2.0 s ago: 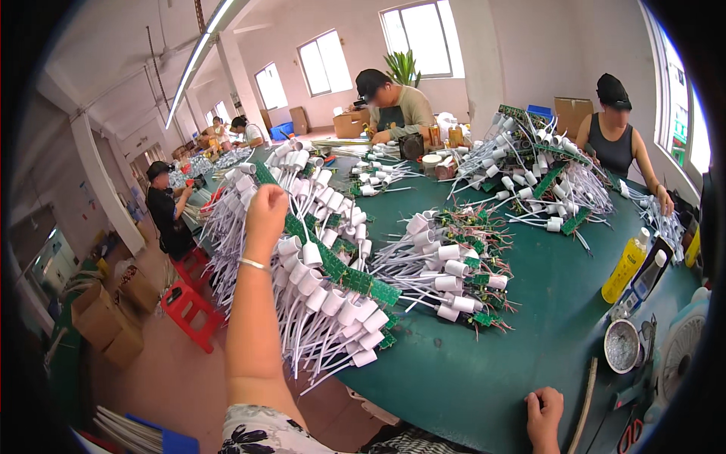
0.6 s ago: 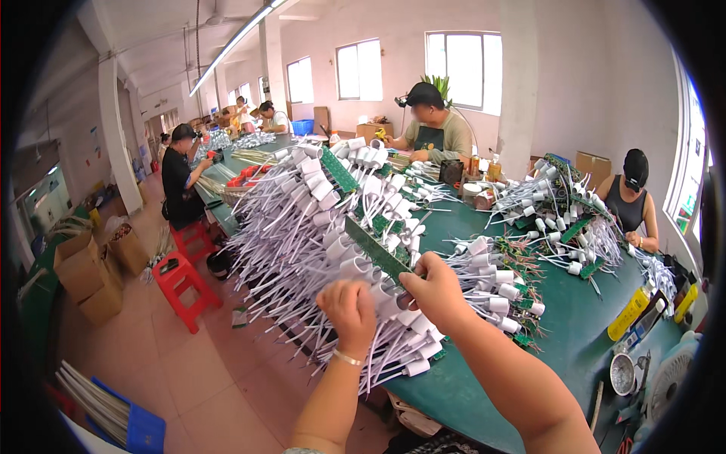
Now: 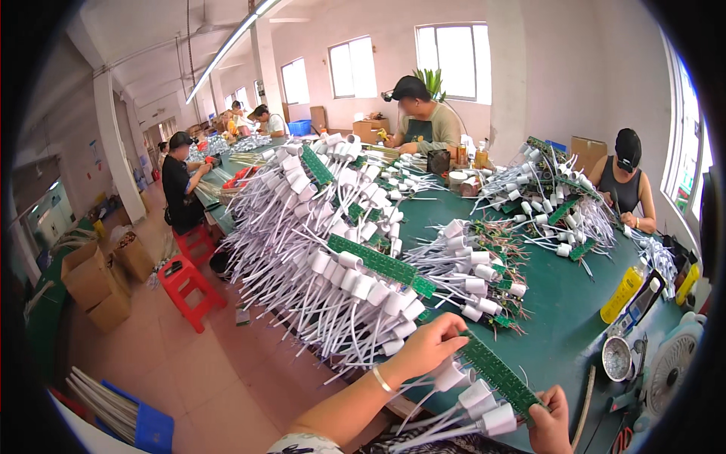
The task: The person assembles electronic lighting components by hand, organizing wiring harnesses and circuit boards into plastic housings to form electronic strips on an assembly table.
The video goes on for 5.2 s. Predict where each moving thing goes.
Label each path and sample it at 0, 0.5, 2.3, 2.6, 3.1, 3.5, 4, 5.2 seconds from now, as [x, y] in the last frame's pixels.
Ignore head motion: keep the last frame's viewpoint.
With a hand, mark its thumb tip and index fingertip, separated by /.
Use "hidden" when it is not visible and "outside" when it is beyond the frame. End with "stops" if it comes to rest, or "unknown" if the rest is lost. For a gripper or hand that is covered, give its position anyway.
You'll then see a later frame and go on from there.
green circuit board strip with white sockets and wires: [488, 380] [506, 423] [507, 429] [497, 436] [482, 445] [479, 448] [497, 437] [481, 423]
left hand: [464, 341]/[461, 330] [520, 394]/[515, 380] [496, 419]/[505, 401] [498, 429]/[502, 413] [480, 438]/[488, 436] [476, 446]/[483, 447] [499, 434]/[502, 417] [500, 401]/[508, 391]
right hand: [529, 411]/[538, 407] [530, 389]/[521, 369] [538, 408]/[547, 405] [521, 445]/[523, 406] [505, 452]/[497, 440] outside/[505, 448] [520, 436]/[520, 436] [512, 420]/[495, 421]

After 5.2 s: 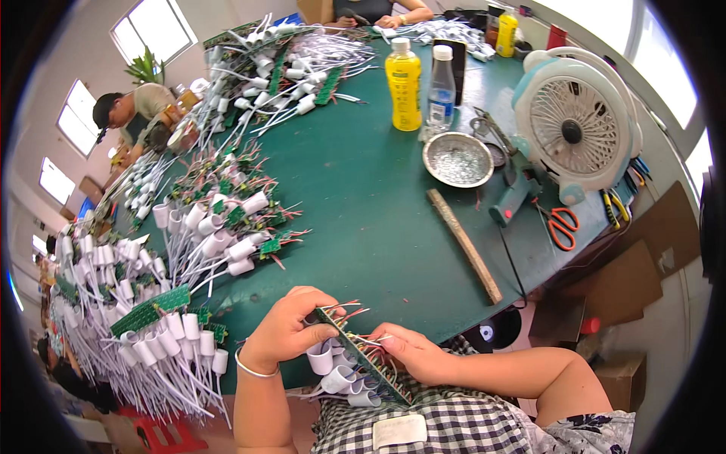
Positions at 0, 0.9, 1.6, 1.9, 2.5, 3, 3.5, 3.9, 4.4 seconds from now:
left hand: [340, 338]/[341, 318] [334, 335]/[330, 314] [323, 346]/[322, 321] [342, 328]/[335, 310] [339, 332]/[332, 312] [339, 321]/[334, 307] [328, 337]/[325, 314] [332, 334]/[327, 311] [338, 329]/[332, 310]
right hand: [381, 340]/[367, 350] [380, 377]/[379, 359] [395, 407]/[377, 370] [401, 377]/[411, 370] [400, 387]/[403, 372] [408, 389]/[409, 373] [432, 362]/[399, 367] [421, 377]/[404, 382] [420, 397]/[422, 385]

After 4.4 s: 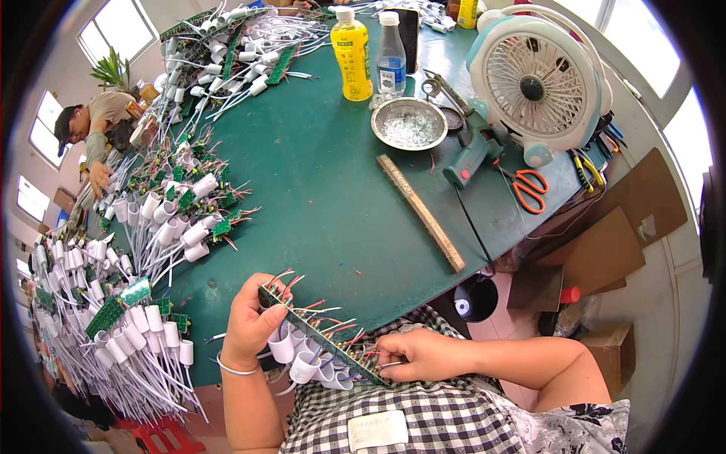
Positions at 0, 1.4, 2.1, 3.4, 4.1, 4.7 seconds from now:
green circuit board strip with white sockets and wires: [318, 343] [279, 255] [345, 240] [313, 255] stops
short green circuit board piece with white sockets and wires: hidden hidden [222, 280] [232, 256] [250, 261] [202, 229]
left hand: [284, 308]/[279, 288] [241, 243]/[229, 252] [214, 273]/[197, 255] [231, 236]/[231, 223] [239, 230]/[245, 218] [193, 196]/[199, 184]
right hand: [384, 376]/[385, 364] [300, 228]/[336, 219] [333, 177]/[340, 199] [238, 237]/[242, 224] [245, 241]/[249, 230] [199, 207]/[206, 200]

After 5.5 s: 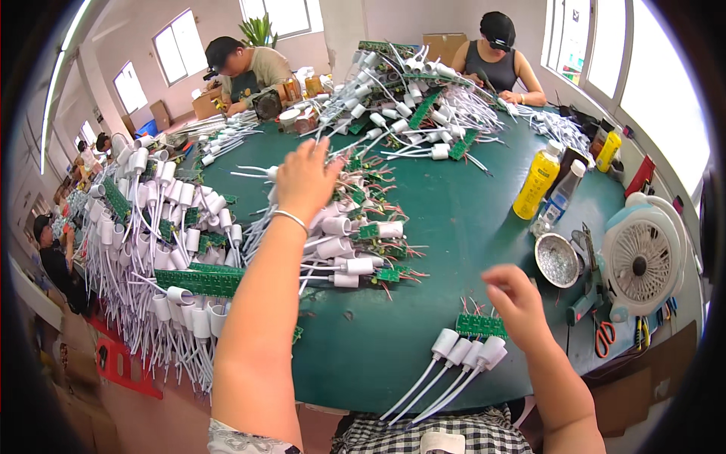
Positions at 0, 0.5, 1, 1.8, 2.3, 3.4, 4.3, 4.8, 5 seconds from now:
green circuit board strip with white sockets and wires: [476, 336] [476, 336] [482, 336] [466, 329] [460, 328] [462, 342] [465, 336] [478, 342] [481, 345]
short green circuit board piece with white sockets and wires: [306, 173] [320, 191] [327, 189] [327, 189] [327, 189] hidden hidden hidden hidden
left hand: [338, 163]/[326, 144] [357, 180]/[346, 152] [465, 317]/[442, 312] [452, 312]/[451, 304] [451, 304]/[453, 293] [471, 295]/[478, 274] [458, 281]/[454, 267] [491, 296]/[466, 249] [471, 317]/[492, 292]
right hand: [490, 292]/[487, 278] [627, 408]/[624, 423] unknown

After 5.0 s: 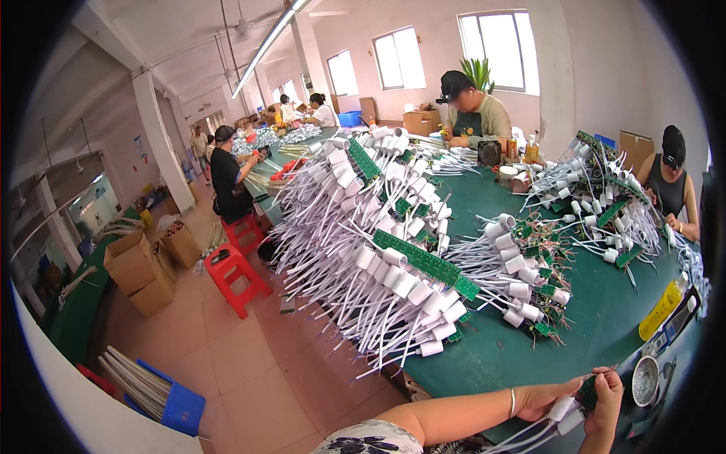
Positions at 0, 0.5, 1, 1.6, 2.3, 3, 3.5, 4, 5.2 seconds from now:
green circuit board strip with white sockets and wires: [576, 402] [592, 406] [591, 416] [597, 304] [532, 253] [522, 238] [522, 238] [522, 238] hidden
green circuit board strip with white sockets and wires: [416, 266] [416, 266] [416, 266] [416, 266] [416, 266] [416, 266] [416, 266] [416, 266] [389, 314]
left hand: [582, 379]/[597, 377] [571, 433]/[563, 440] [562, 441]/[556, 445] [547, 304]/[553, 302] [497, 273]/[516, 226] [527, 264]/[518, 234] [537, 243]/[534, 221] [535, 267]/[533, 235] [348, 279]/[331, 255]
right hand: [601, 373]/[597, 373] [626, 370]/[621, 371] [630, 374]/[625, 385] [602, 386]/[594, 400] [572, 395]/[570, 403] [514, 361]/[516, 344] [513, 326]/[512, 321] [513, 350]/[518, 335] [468, 352]/[472, 329]

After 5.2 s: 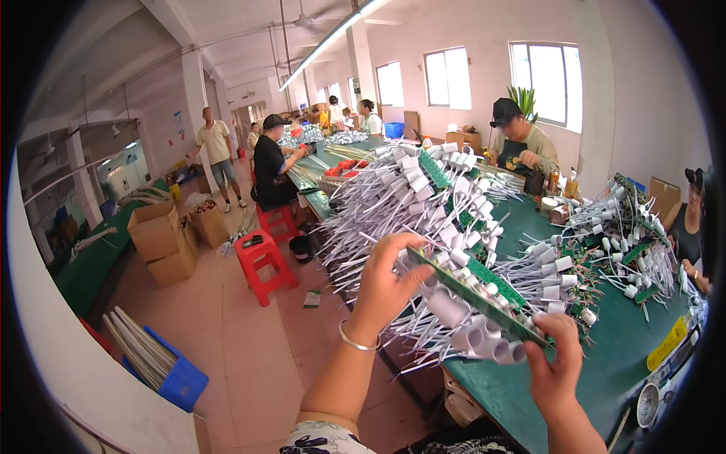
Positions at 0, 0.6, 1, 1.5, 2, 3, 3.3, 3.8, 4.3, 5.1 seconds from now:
green circuit board strip with white sockets and wires: [471, 304] [547, 409] [553, 440] [540, 427] [543, 432] [560, 429] [541, 440] [546, 442] [553, 436] [554, 429]
left hand: [435, 270]/[420, 247] [545, 387]/[563, 359] [541, 435]/[566, 408] [466, 407]/[474, 370] [522, 436]/[544, 405] [512, 435]/[531, 421] [517, 442]/[531, 437] [524, 442]/[539, 432] [534, 426]/[550, 409] [566, 407]/[571, 391]
right hand: [527, 345]/[536, 322] [560, 449]/[567, 439] [581, 408]/[569, 384] [538, 418]/[532, 410] [614, 417]/[614, 411] [593, 419]/[591, 413] [548, 449]/[543, 426] [549, 446]/[547, 441] [599, 418]/[598, 402] [580, 395]/[583, 387]

